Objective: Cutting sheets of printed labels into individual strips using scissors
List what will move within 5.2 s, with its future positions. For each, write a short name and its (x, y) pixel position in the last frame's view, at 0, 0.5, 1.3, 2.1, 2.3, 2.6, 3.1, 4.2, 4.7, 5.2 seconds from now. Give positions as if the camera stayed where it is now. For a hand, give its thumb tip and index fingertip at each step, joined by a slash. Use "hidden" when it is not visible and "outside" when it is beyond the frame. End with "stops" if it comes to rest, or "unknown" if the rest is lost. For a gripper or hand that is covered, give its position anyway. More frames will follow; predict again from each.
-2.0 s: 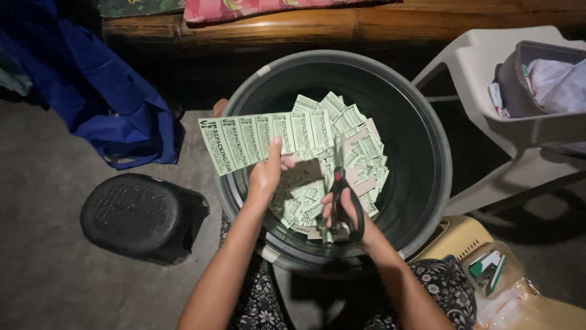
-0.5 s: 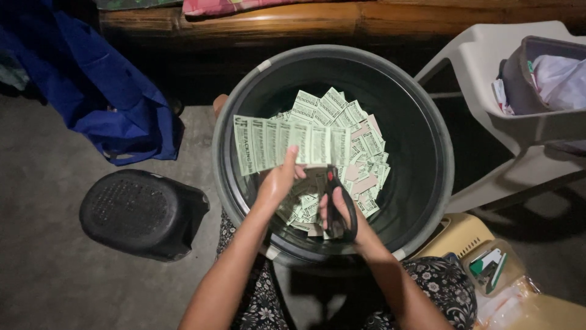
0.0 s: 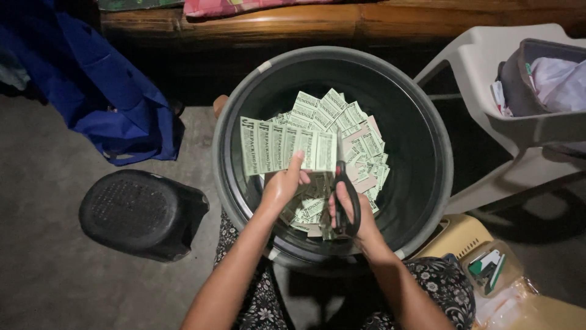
black scissors with red pivot: (342, 182) (326, 190) (332, 187) (339, 182) (329, 190) (328, 190) (328, 188) (326, 191) (325, 189) (332, 188)
green printed label strip: (288, 148) (282, 140) (293, 149) (277, 131) (272, 128) (275, 131) (289, 138) (279, 129) (296, 138) (306, 147)
left hand: (300, 153)/(310, 184) (302, 139)/(317, 170) (315, 156)/(324, 186) (288, 140)/(291, 154) (282, 134)/(287, 148) (286, 137)/(290, 149) (296, 148)/(300, 161) (293, 138)/(294, 148) (307, 152)/(309, 162) (320, 160)/(324, 175)
right hand: (340, 183)/(329, 204) (330, 196)/(310, 209) (333, 186)/(317, 208) (339, 187)/(326, 207) (335, 196)/(313, 210) (334, 196)/(312, 208) (328, 193)/(318, 216) (332, 198)/(310, 209) (327, 196)/(316, 217) (330, 193)/(320, 213)

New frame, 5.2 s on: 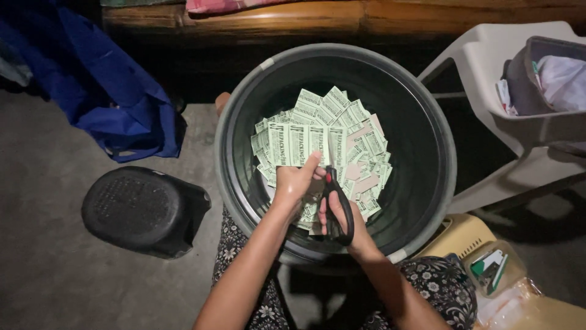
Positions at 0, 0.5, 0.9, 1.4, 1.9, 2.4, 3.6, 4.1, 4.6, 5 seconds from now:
black scissors with red pivot: (332, 187) (341, 180) (327, 189) (328, 188) (338, 185) (325, 194) (337, 187) (401, 171) (424, 174) (415, 167)
green printed label strip: (307, 146) (300, 132) (307, 134) (309, 135) (315, 152) (301, 130) (321, 158) hidden hidden hidden
green printed label strip: hidden hidden hidden hidden (299, 119) (299, 119) (299, 119) (299, 119) (305, 120) (306, 94)
left hand: (320, 159)/(324, 174) (287, 138)/(287, 144) (297, 142)/(295, 147) (298, 141)/(297, 147) (313, 160)/(310, 165) (293, 140)/(296, 143) (322, 168)/(322, 171) (317, 186)/(308, 176) (302, 143)/(284, 126) (296, 110)/(292, 113)
right hand: (331, 192)/(320, 212) (340, 184)/(326, 203) (332, 194)/(310, 207) (328, 195)/(319, 216) (338, 185)/(320, 202) (328, 201)/(309, 211) (334, 191)/(326, 211) (395, 177)/(373, 191) (411, 188)/(394, 197) (398, 181)/(385, 192)

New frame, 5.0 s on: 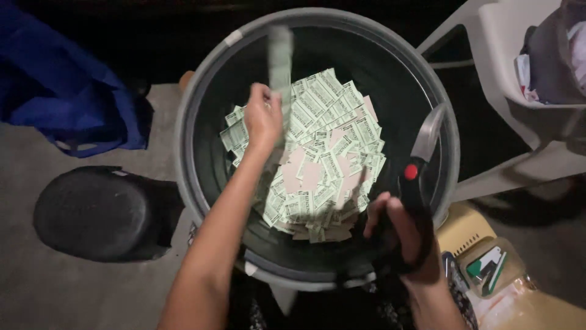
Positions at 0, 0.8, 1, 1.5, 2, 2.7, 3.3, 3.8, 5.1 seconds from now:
black scissors with red pivot: (413, 182) (394, 169) (383, 169) (323, 195) (323, 193) (330, 191) (317, 199) (318, 196) (311, 198)
green printed label strip: (279, 84) (267, 182) (229, 157) (211, 164) (217, 163) (230, 168) (195, 158) (217, 169) (221, 161)
left hand: (273, 97)/(268, 101) (307, 168)/(301, 170) (298, 146)/(286, 144) (265, 146)/(274, 167) (272, 146)/(278, 166) (284, 155)/(289, 181) (265, 135)/(276, 155) (285, 150)/(292, 174) (267, 136)/(272, 152)
right hand: (391, 199)/(375, 209) (355, 186)/(372, 192) (356, 180)/(351, 182) (328, 205)/(306, 214) (324, 202)/(310, 221) (330, 195)/(316, 216) (321, 209)/(297, 217) (320, 204)/(308, 227) (316, 208)/(294, 217)

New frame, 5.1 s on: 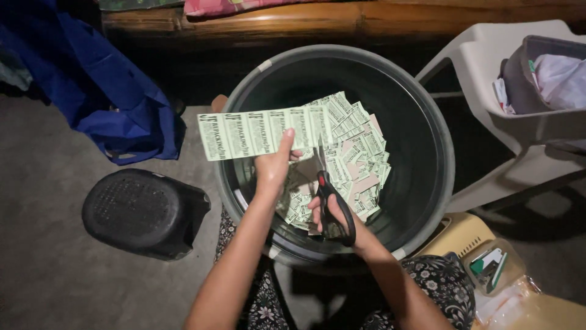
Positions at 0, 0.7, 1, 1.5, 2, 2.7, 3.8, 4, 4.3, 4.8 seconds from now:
black scissors with red pivot: (325, 188) (331, 184) (338, 183) (324, 191) (325, 188) (333, 184) (326, 188) (327, 185) (332, 186) (343, 183)
green printed label strip: (266, 132) (284, 145) (287, 150) (261, 132) (282, 140) (297, 144) (295, 136) (296, 133) (308, 148) (308, 148)
left hand: (292, 130)/(294, 145) (306, 153)/(308, 169) (315, 160)/(316, 174) (287, 130)/(289, 144) (310, 152)/(301, 157) (302, 157)/(298, 168) (317, 145)/(309, 153) (294, 141)/(291, 151) (304, 148)/(300, 155) (305, 144)/(303, 156)
right hand: (330, 194)/(309, 206) (331, 189)/(321, 210) (339, 182)/(325, 202) (330, 200)/(308, 210) (327, 195)/(316, 216) (332, 189)/(322, 210) (327, 194)/(314, 216) (326, 193)/(319, 215) (330, 190)/(319, 210) (338, 182)/(328, 203)

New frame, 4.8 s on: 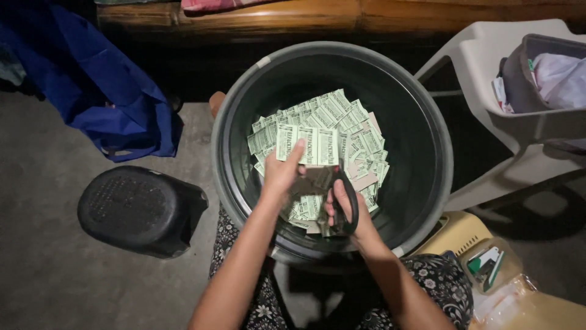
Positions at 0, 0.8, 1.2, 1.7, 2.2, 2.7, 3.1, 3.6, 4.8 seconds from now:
black scissors with red pivot: (342, 181) (324, 187) (330, 185) (336, 178) (321, 188) (322, 187) (325, 186) (352, 176) (360, 177)
green printed label strip: (307, 145) (307, 134) (315, 147) (303, 136) (312, 134) (311, 135) (314, 149) (318, 154) hidden
left hand: (304, 141)/(301, 153) (301, 132)/(301, 141) (310, 150)/(309, 155) (301, 137)/(300, 142) (307, 145)/(301, 152) (299, 136)/(301, 148) (308, 147)/(308, 155) (319, 157)/(317, 165) (303, 129)/(303, 129)
right hand: (337, 180)/(327, 201) (323, 195)/(312, 214) (329, 188)/(316, 207) (332, 184)/(321, 202) (325, 197)/(306, 207) (322, 194)/(315, 216) (324, 193)/(315, 213) (347, 182)/(334, 201) (344, 190)/(346, 207)

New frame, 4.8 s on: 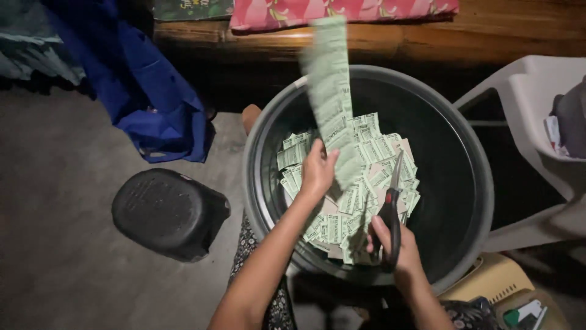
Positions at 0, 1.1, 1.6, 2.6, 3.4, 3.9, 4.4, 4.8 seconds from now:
black scissors with red pivot: (390, 207) (408, 200) (363, 210) (376, 206) (357, 211) (362, 213) (373, 203) (354, 211)
green printed label strip: (328, 115) (298, 162) (295, 154) (308, 163) (304, 158) (309, 169) (305, 151) (307, 152)
green printed label strip: (335, 73) (335, 116) stops
left hand: (335, 150)/(335, 150) (337, 165)/(340, 191) (329, 160)/(333, 190) (343, 177)/(337, 207) (343, 159)/(347, 192) (360, 175)/(357, 207) (319, 151)/(313, 159) (317, 164)/(316, 176)
right hand: (373, 219)/(372, 236) (391, 205)/(381, 208) (366, 219)/(343, 230) (372, 207)/(357, 228) (360, 218)/(345, 240) (365, 215)/(345, 233) (374, 208)/(356, 225) (358, 218)/(334, 228)

